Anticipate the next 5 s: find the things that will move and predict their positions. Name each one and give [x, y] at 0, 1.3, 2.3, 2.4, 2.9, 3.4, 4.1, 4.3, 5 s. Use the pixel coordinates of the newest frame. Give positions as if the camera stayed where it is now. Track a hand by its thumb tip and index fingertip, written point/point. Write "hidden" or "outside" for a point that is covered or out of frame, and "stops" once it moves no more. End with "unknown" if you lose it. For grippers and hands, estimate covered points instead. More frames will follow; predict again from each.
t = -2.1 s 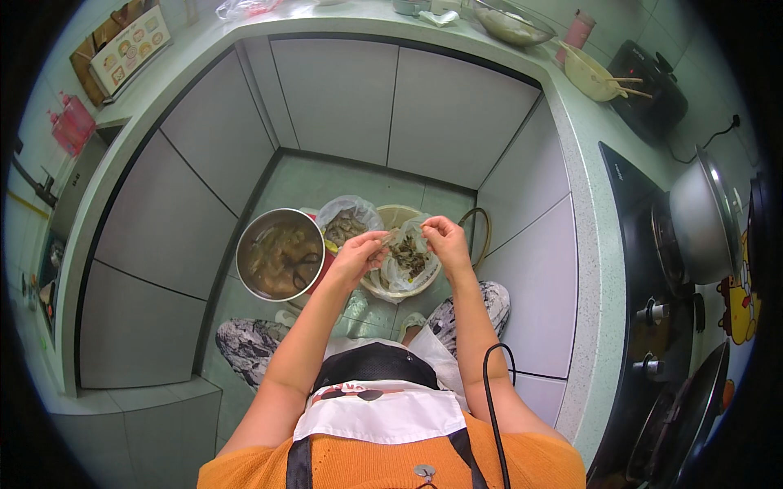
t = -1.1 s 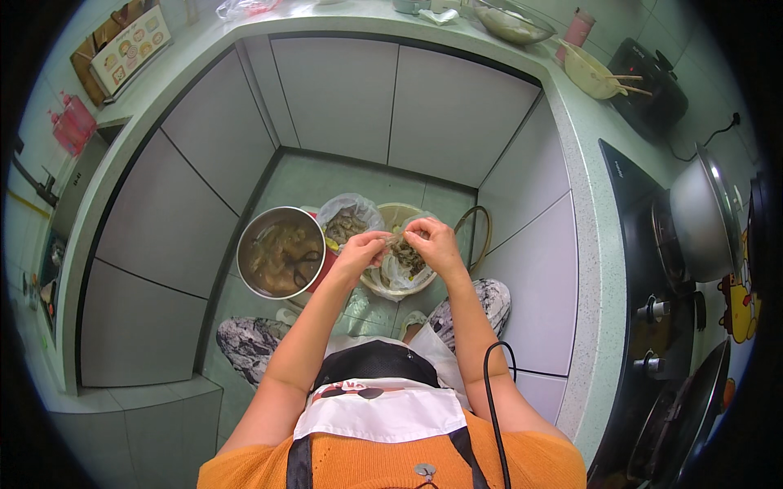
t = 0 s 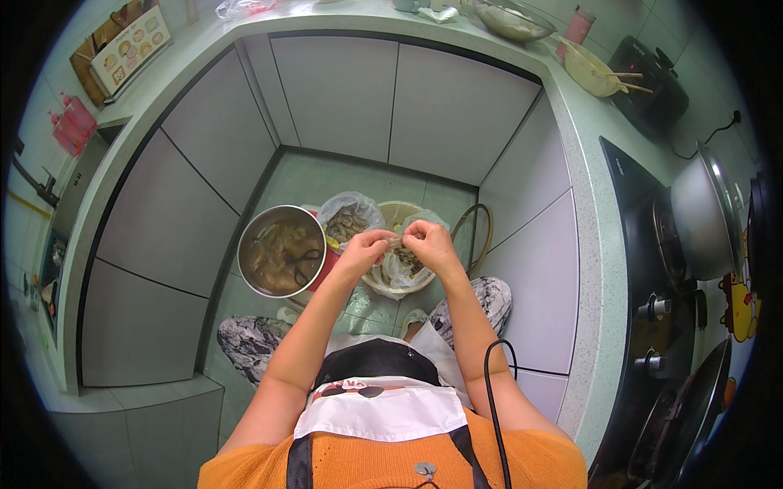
raw gray shrimp: [391, 238] [386, 240] [340, 255] [331, 256] [292, 253] hidden hidden hidden hidden
right hand: [407, 238]/[408, 236] [403, 239]/[403, 237] [404, 238]/[408, 244] [403, 247]/[407, 250] [400, 250]/[402, 251] [392, 242]/[398, 241] [355, 245]/[358, 240] [335, 240]/[334, 231] [317, 274]/[313, 255]

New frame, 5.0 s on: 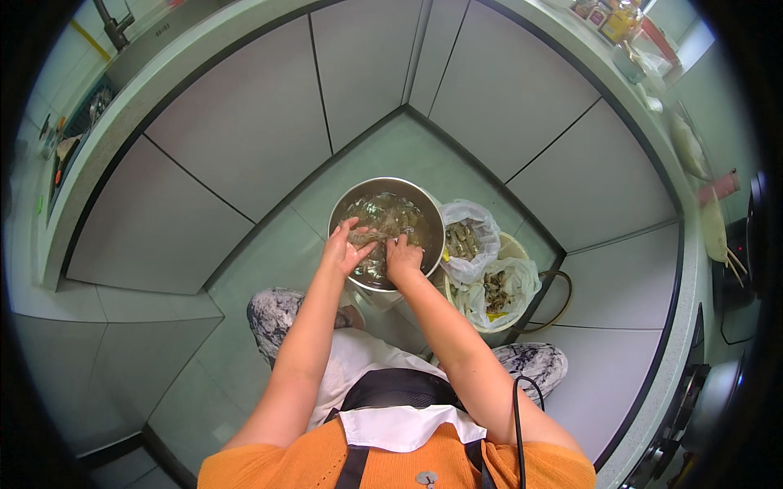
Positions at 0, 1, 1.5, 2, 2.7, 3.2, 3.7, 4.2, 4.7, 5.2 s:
black kitchen scissors: hidden [422, 237] [519, 270] [525, 289] [529, 297] [533, 302] [528, 300] [529, 302] [529, 304] [522, 307]
raw gray-brown whole shrimp: [363, 237] [361, 228] [454, 250] [489, 254] [497, 248] [505, 256] [498, 258] [498, 254] [495, 265] [481, 270]
left hand: [346, 222]/[356, 220] [358, 223]/[356, 215] [463, 259]/[461, 244] [493, 258]/[491, 251] [498, 250]/[495, 246] [501, 255]/[499, 254] [501, 258]/[499, 256] [499, 262]/[498, 257] [499, 266]/[493, 260] [487, 270]/[483, 265]
right hand: [391, 267]/[396, 244] [430, 257]/[430, 237] [502, 279]/[501, 263] [508, 299]/[507, 286] [511, 310]/[507, 294] [514, 312]/[511, 298] [512, 310]/[507, 302] [512, 312]/[506, 306] [511, 311]/[505, 306] [505, 314]/[501, 316]

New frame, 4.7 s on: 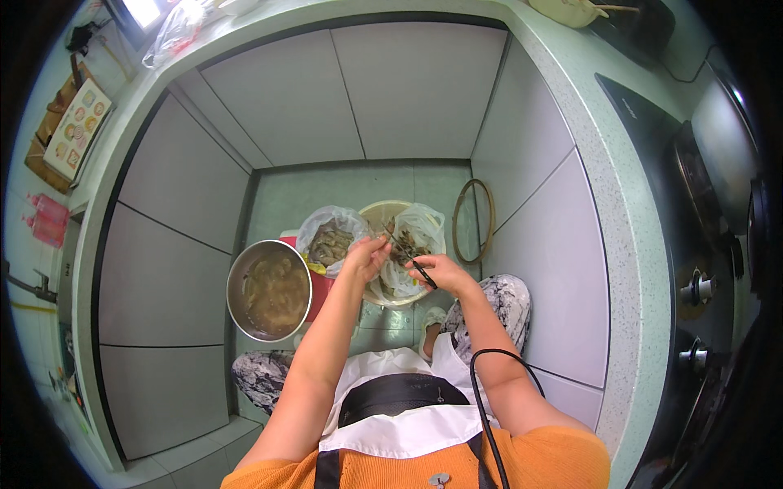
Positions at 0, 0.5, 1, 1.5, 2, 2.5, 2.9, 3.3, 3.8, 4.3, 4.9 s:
raw gray-brown whole shrimp: [380, 240] [379, 250] [365, 239] [349, 232] [367, 238] [373, 237] [372, 239] [369, 237] [377, 238] stops
left hand: [382, 238]/[378, 236] [383, 247]/[379, 245] [375, 244]/[376, 236] [352, 238]/[349, 227] [366, 238]/[364, 232] [368, 240]/[367, 229] [369, 242]/[366, 234] [367, 241]/[364, 232] [375, 240]/[371, 233] stops
right hand: [409, 273]/[408, 269] [412, 277]/[415, 279] [413, 272]/[413, 266] [417, 279]/[413, 270] [416, 280]/[411, 275] [418, 279]/[415, 275] [417, 278]/[415, 274] [412, 284]/[407, 270] [415, 286]/[410, 276] stops

